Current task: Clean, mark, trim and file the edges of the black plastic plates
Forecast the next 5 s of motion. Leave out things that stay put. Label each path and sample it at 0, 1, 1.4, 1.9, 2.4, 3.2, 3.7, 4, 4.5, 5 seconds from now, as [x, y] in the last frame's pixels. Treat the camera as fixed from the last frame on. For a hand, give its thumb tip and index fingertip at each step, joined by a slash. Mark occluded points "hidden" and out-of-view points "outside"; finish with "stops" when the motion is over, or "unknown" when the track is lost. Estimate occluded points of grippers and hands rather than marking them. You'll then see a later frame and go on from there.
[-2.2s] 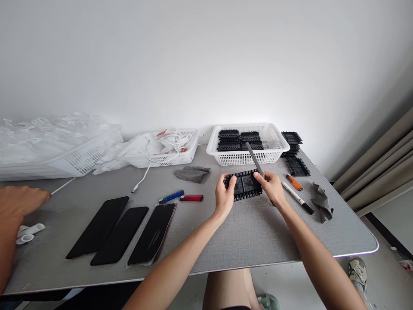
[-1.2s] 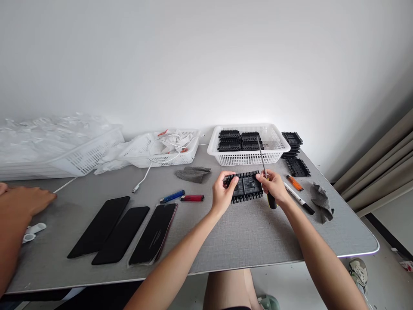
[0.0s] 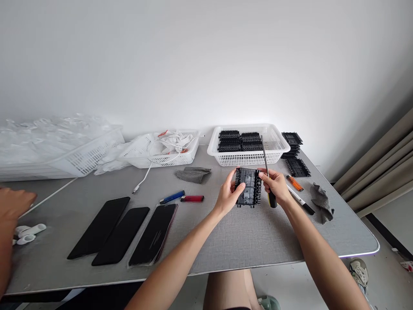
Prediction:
black plastic plate: [248, 187] [247, 189] [246, 189] [240, 185] [240, 184] [239, 184] [237, 183] stops
metal file with black and yellow handle: [267, 171] [266, 171] [258, 171] [251, 172] [249, 181] [253, 178] [255, 179] [255, 179] [256, 178] [257, 173]
left hand: [244, 184]/[239, 170] [239, 185]/[242, 169] [239, 184]/[238, 169] [235, 181]/[232, 177] [233, 182]/[230, 180] [233, 182]/[230, 180] [232, 183]/[230, 180] [231, 182]/[228, 179] [229, 181]/[227, 179] [229, 178]/[224, 178]
right hand: [259, 174]/[258, 171] [256, 176]/[255, 170] [256, 177]/[250, 174] [255, 176]/[255, 188] [250, 180]/[259, 192] [253, 178]/[259, 189] [253, 180]/[258, 191] [253, 180]/[258, 191] [256, 177]/[259, 187] [257, 175]/[260, 188]

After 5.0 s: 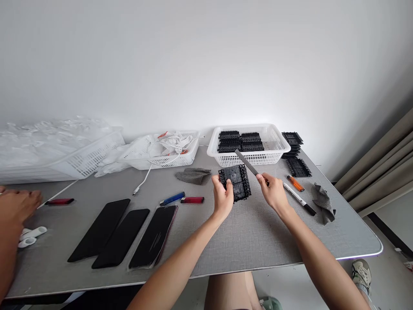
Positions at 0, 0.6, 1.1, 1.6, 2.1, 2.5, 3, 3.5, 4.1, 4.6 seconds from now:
black plastic plate: [235, 183] [236, 180] [241, 181] [248, 175] [247, 176] [243, 173] [242, 172] [240, 171] [233, 171] [230, 171]
metal file with black and yellow handle: [257, 174] [253, 182] [262, 180] [270, 173] [269, 173] [262, 176] [261, 180] [261, 181] [265, 174] [267, 176]
left hand: [229, 179]/[224, 179] [234, 177]/[227, 178] [237, 182]/[227, 180] [235, 175]/[238, 176] [241, 181]/[235, 178] [236, 178]/[231, 172] [234, 177]/[228, 172] [231, 176]/[226, 171] [227, 174]/[223, 172] [224, 173]/[220, 171]
right hand: [257, 176]/[261, 188] [249, 179]/[252, 189] [257, 171]/[257, 180] [260, 173]/[263, 173] [259, 172]/[261, 177] [261, 174]/[266, 185] [259, 178]/[264, 187] [258, 179]/[263, 187] [265, 172]/[270, 184] [264, 175]/[269, 184]

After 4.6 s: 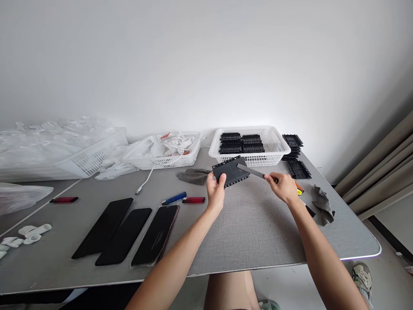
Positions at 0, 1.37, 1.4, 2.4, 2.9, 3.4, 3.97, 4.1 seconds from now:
black plastic plate: [230, 171] [237, 174] [239, 175] [239, 178] stops
metal file with black and yellow handle: [267, 177] [270, 169] [270, 170] [260, 175] [266, 183] [268, 184] [272, 175] [272, 171]
left hand: [225, 174]/[221, 172] [231, 176]/[226, 173] [232, 176]/[227, 173] [237, 180]/[232, 174] [238, 183]/[231, 182] [239, 184]/[231, 187] [238, 181]/[232, 181] [239, 182]/[234, 181]
right hand: [264, 176]/[269, 185] [271, 169]/[272, 182] [271, 168]/[271, 181] [260, 174]/[265, 187] [261, 179]/[272, 191] [263, 180]/[277, 192] [272, 172]/[279, 186] [274, 167]/[271, 181]

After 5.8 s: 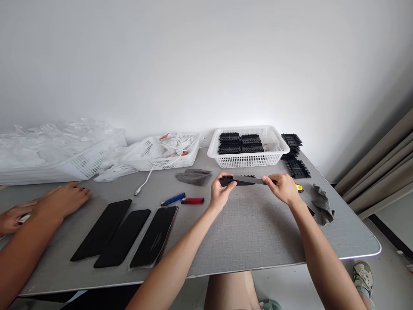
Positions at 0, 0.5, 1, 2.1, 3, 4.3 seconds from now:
black plastic plate: [238, 180] [237, 180] [238, 181] [246, 180] [249, 179] [242, 179]
metal file with black and yellow handle: [267, 183] [268, 183] [267, 184] [265, 175] [270, 174] [269, 173]
left hand: [236, 181]/[232, 178] [236, 182]/[233, 179] [238, 182]/[234, 179] [242, 184]/[241, 181] [242, 183]/[240, 175] [231, 179]/[228, 179]
right hand: [262, 177]/[274, 190] [263, 178]/[274, 190] [263, 179]/[276, 191] [254, 178]/[266, 185] [256, 178]/[270, 182] [253, 183]/[270, 184]

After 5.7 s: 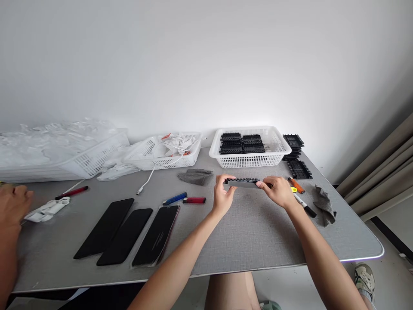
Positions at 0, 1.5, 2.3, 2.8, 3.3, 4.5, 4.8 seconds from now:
black plastic plate: [241, 181] [235, 175] [236, 176] [246, 181] [242, 180] [245, 169] [247, 172]
metal file with black and yellow handle: [261, 185] [271, 181] [275, 172] [266, 181] [267, 180] [268, 178] [273, 176]
left hand: [238, 182]/[234, 180] [232, 178]/[226, 176] [233, 178]/[228, 174] [240, 184]/[237, 181] [239, 185]/[236, 183] [237, 179]/[233, 170] [237, 179]/[232, 171]
right hand: [257, 182]/[267, 192] [266, 178]/[275, 187] [276, 166]/[270, 177] [252, 183]/[257, 176] [259, 177]/[259, 178] [259, 179]/[263, 172] [264, 175]/[265, 172]

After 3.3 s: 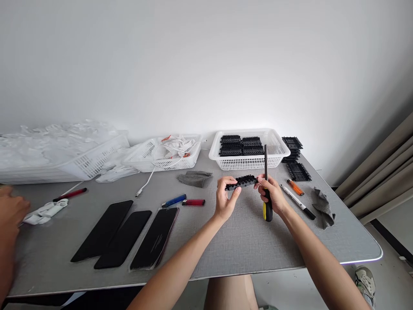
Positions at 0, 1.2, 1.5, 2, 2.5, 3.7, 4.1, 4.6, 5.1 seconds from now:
black plastic plate: [242, 182] [245, 171] [246, 174] [249, 185] [247, 180] [237, 180] stops
metal file with black and yellow handle: [267, 182] [267, 180] [272, 178] [272, 179] [266, 181] [287, 206] stops
left hand: [239, 187]/[236, 185] [237, 181]/[233, 173] [237, 181]/[231, 173] [243, 185]/[240, 172] [241, 182]/[243, 177] [234, 179]/[234, 179] stops
right hand: [258, 179]/[258, 180] [258, 181]/[262, 174] [263, 177]/[264, 174] [265, 174]/[265, 173] [254, 187]/[258, 177] [287, 205]/[284, 206] [288, 202]/[284, 198] [293, 211]/[295, 204] [298, 219]/[299, 212]

